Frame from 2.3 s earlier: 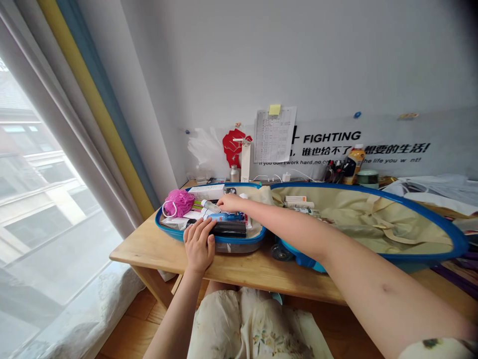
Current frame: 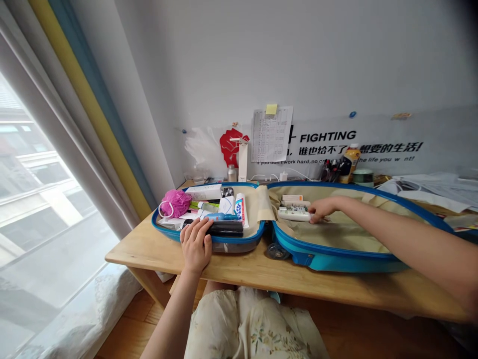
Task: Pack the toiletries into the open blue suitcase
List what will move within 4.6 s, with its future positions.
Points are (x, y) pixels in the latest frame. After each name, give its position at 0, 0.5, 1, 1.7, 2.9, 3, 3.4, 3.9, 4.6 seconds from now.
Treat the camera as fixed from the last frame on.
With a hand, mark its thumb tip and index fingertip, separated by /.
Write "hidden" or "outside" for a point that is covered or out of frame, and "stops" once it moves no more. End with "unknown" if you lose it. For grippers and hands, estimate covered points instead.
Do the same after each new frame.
plain white tube: (294, 210) (279, 184) (208, 196) (205, 200) stops
white bottle with printed label: (297, 216) (297, 216) hidden hidden hidden (300, 216) (303, 204) (213, 196) (205, 204)
right hand: (299, 201)/(301, 199) (294, 190)/(301, 196) (218, 196)/(224, 196) (231, 179)/(232, 180) unknown

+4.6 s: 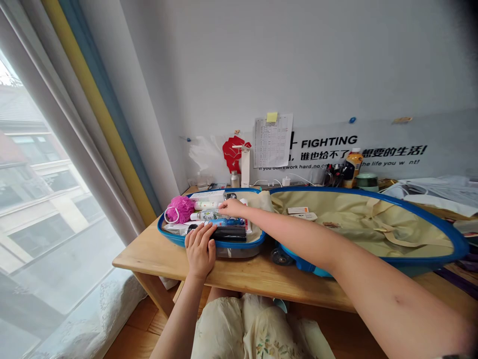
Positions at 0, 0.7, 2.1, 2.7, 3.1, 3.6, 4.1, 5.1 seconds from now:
white bottle with printed label: (209, 209) (203, 216) stops
long white box: (298, 210) (298, 210) (263, 183) (208, 203) (205, 207) stops
small white and orange box: (306, 216) (306, 216) (306, 216) (306, 216) (306, 216) (306, 216) (306, 216) (263, 192)

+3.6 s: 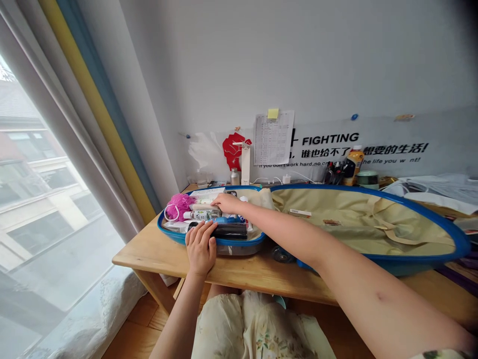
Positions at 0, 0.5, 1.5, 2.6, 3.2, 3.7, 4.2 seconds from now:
small white and orange box: (300, 212) (300, 212) (265, 189) (252, 212) stops
brown hair clip: (331, 222) (331, 222) (331, 222) (331, 222) (329, 222) (299, 196) (252, 220)
right hand: (216, 207)/(212, 208) (275, 196)/(273, 196) (268, 192)/(266, 188) (307, 203)/(309, 202) (324, 227)/(327, 227) (294, 196)/(300, 203) (259, 221)/(253, 225)

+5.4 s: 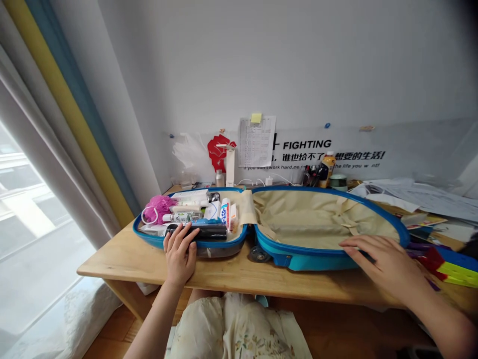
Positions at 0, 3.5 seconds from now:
left hand: (192, 241)/(199, 231) (238, 219)/(236, 215)
right hand: (344, 249)/(341, 248) (320, 232)/(308, 226)

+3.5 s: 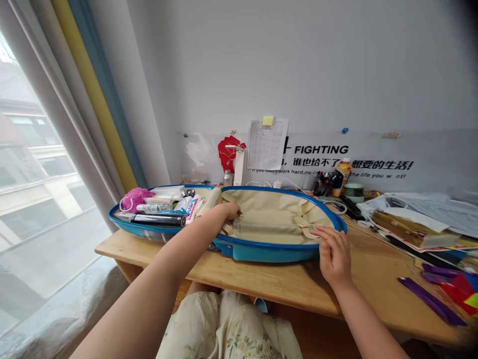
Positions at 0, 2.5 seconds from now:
left hand: (241, 219)/(239, 215) (207, 198)/(197, 195)

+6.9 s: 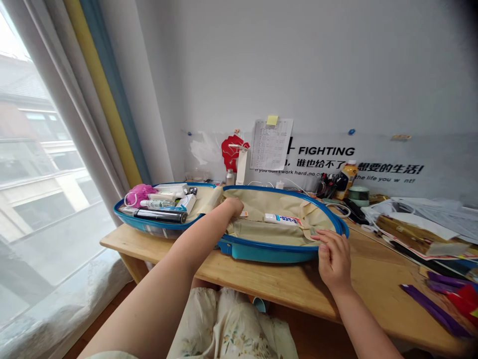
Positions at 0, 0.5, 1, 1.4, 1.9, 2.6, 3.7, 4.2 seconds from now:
black cylindrical bottle: (161, 215) (161, 215) (161, 215) (163, 216) (178, 193) (266, 234) (261, 238) (261, 238)
left hand: (244, 214)/(243, 210) (243, 220)/(241, 216) (244, 208)/(244, 204) (157, 219)/(172, 209) (179, 204)/(181, 192) (265, 242)/(263, 234) (196, 195)/(200, 191) (171, 216)/(174, 208)

